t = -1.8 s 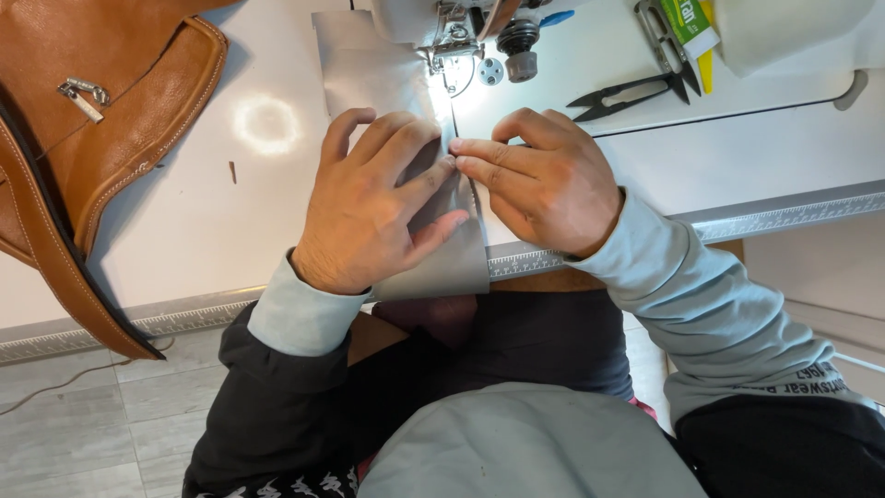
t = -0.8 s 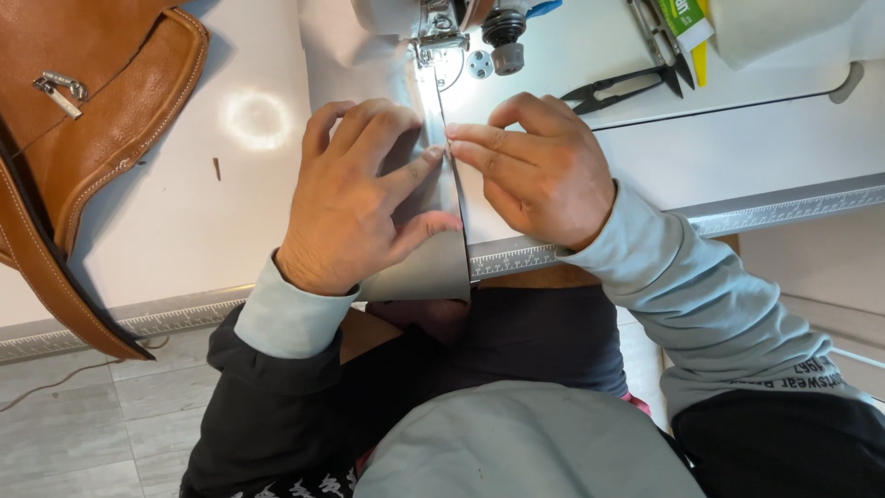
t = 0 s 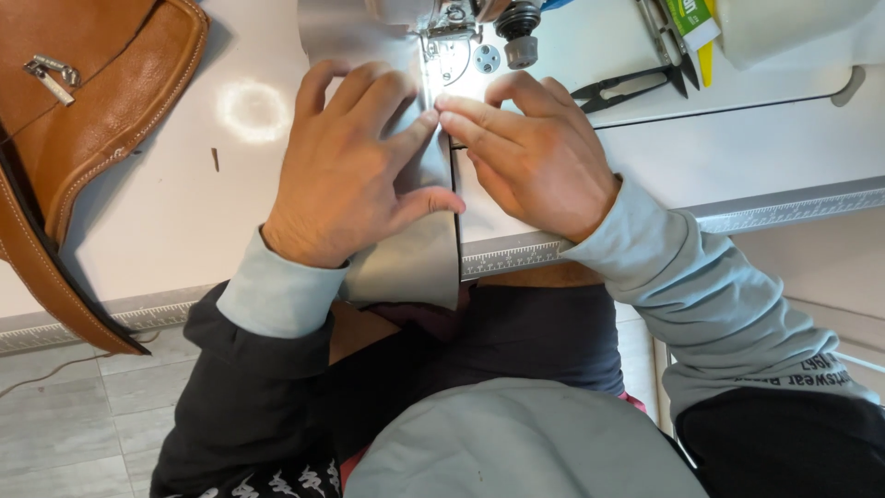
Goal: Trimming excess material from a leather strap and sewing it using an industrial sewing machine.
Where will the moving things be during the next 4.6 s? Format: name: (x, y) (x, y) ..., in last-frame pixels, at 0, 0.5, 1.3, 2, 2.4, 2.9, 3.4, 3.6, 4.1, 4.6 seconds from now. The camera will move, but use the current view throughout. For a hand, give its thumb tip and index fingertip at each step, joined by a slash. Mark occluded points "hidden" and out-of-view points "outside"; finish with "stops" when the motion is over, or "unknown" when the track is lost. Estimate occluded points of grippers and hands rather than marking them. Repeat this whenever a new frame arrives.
silver-lined leather piece with black edge: (398, 138) (397, 140) (395, 137) (394, 117) (389, 98) (381, 89) (381, 83) (374, 74) (359, 47) (362, 55)
left hand: (469, 212)/(430, 110) (472, 241)/(434, 136) (473, 249)/(435, 130) (472, 277)/(437, 165) (466, 231)/(431, 119) (450, 268)/(432, 170) (462, 277)/(427, 165) (462, 266)/(428, 141) (437, 178)/(422, 104) (427, 167)/(428, 142)
right hand: (469, 135)/(440, 113) (463, 162)/(440, 135) (460, 152)/(443, 120) (460, 170)/(447, 151) (458, 149)/(439, 111) (467, 165)/(447, 166) (469, 172)/(441, 159) (467, 160)/(438, 138) (497, 125)/(458, 110) (470, 169)/(449, 162)

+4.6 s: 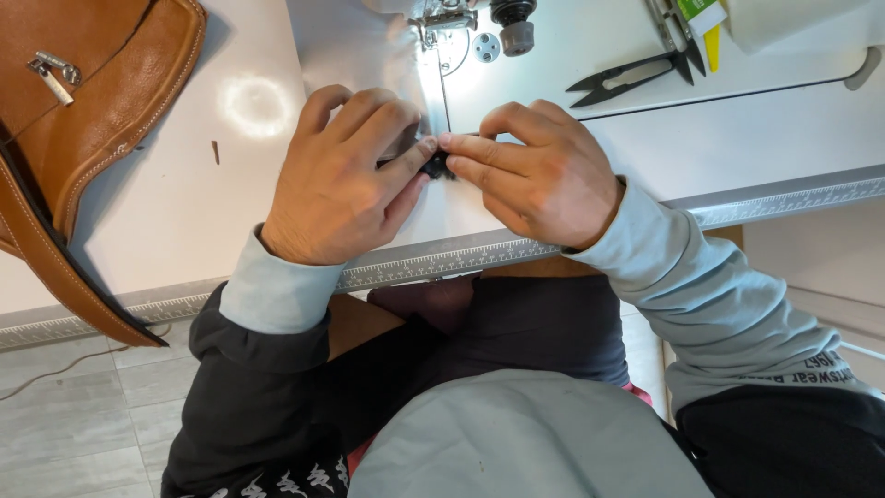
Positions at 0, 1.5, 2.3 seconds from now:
silver-lined leather piece with black edge: (359, 48) (337, 14) (333, 11)
left hand: (426, 161)/(427, 136) (408, 98)/(412, 80) (420, 105)/(419, 64)
right hand: (470, 163)/(448, 155) (463, 139)/(442, 109) (462, 141)/(448, 104)

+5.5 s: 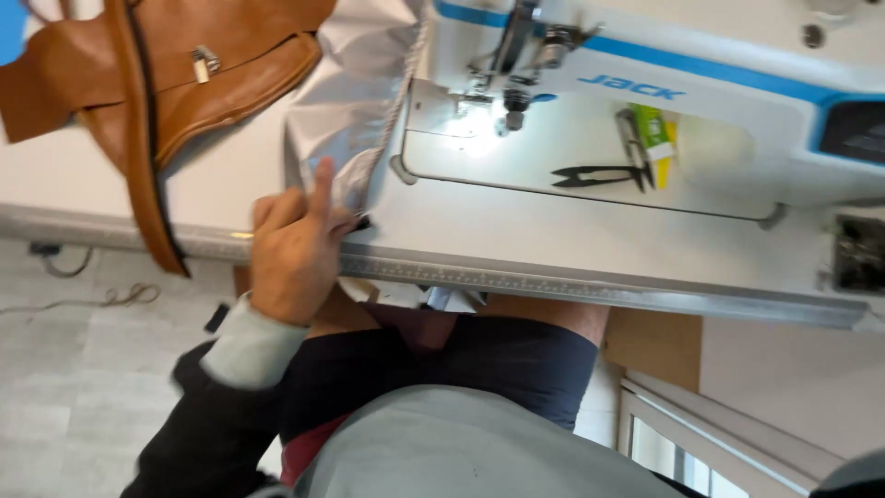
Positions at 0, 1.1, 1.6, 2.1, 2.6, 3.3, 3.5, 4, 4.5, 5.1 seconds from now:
silver-lined leather piece with black edge: (353, 97) (333, 111) (330, 112) (329, 122) (333, 130) (307, 175) (365, 253) (317, 338) (309, 393) (330, 387)
black thread snips: (600, 176) (429, 228) (416, 232) (430, 242) (573, 258) (569, 208) (569, 208) (569, 208) (574, 186) (437, 362)
left hand: (353, 211)/(321, 161) (384, 213)/(392, 213) (385, 218)/(389, 227) (392, 221)/(391, 232) (487, 267)/(489, 262) (346, 304)/(319, 244) (429, 406)/(416, 355) (328, 299)/(364, 253) (315, 351)/(383, 360) (316, 396)/(372, 367)
right hand: (805, 237)/(827, 209) (419, 237)/(419, 216) (387, 230)/(402, 230) (393, 237)/(410, 244) (581, 273)/(554, 235) (453, 285)/(436, 248) (389, 279)/(385, 263) (403, 370)/(410, 381) (583, 199)/(593, 172) (428, 384)/(404, 359)

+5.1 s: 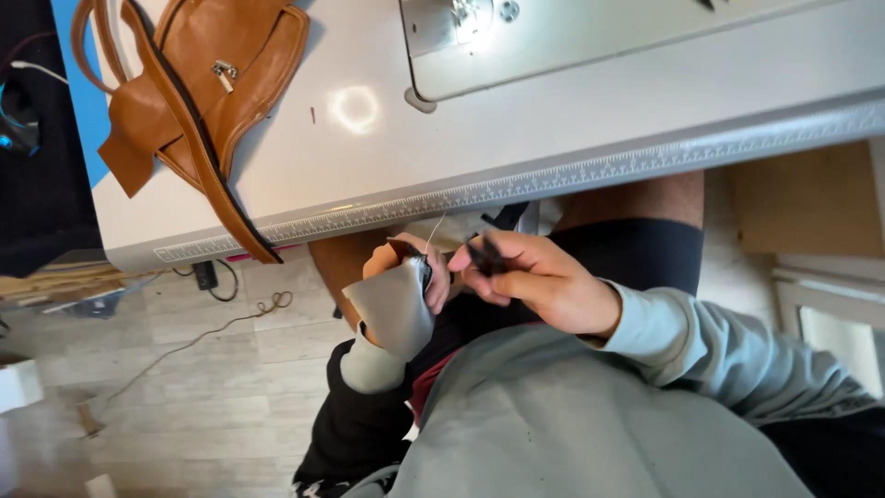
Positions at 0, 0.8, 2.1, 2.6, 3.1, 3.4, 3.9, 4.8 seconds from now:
silver-lined leather piece with black edge: (393, 302) (444, 315) (453, 248) (436, 239) (469, 282) (440, 273) (419, 228) (440, 260)
black thread snips: (485, 256) hidden (640, 3) stops
left hand: (388, 315)/(436, 284) (444, 265)/(461, 280) (455, 285)/(458, 286) (398, 284)/(418, 276) (435, 329)/(467, 326) (424, 294)/(433, 319) (427, 273)/(442, 265) (466, 263)/(454, 245)
right hand: (489, 284)/(456, 263) (487, 258)/(493, 300) (449, 203)/(447, 163) (465, 261)/(476, 210) (480, 215)/(485, 225) (459, 228)/(439, 229) (441, 280)/(439, 250) (464, 254)/(470, 247)

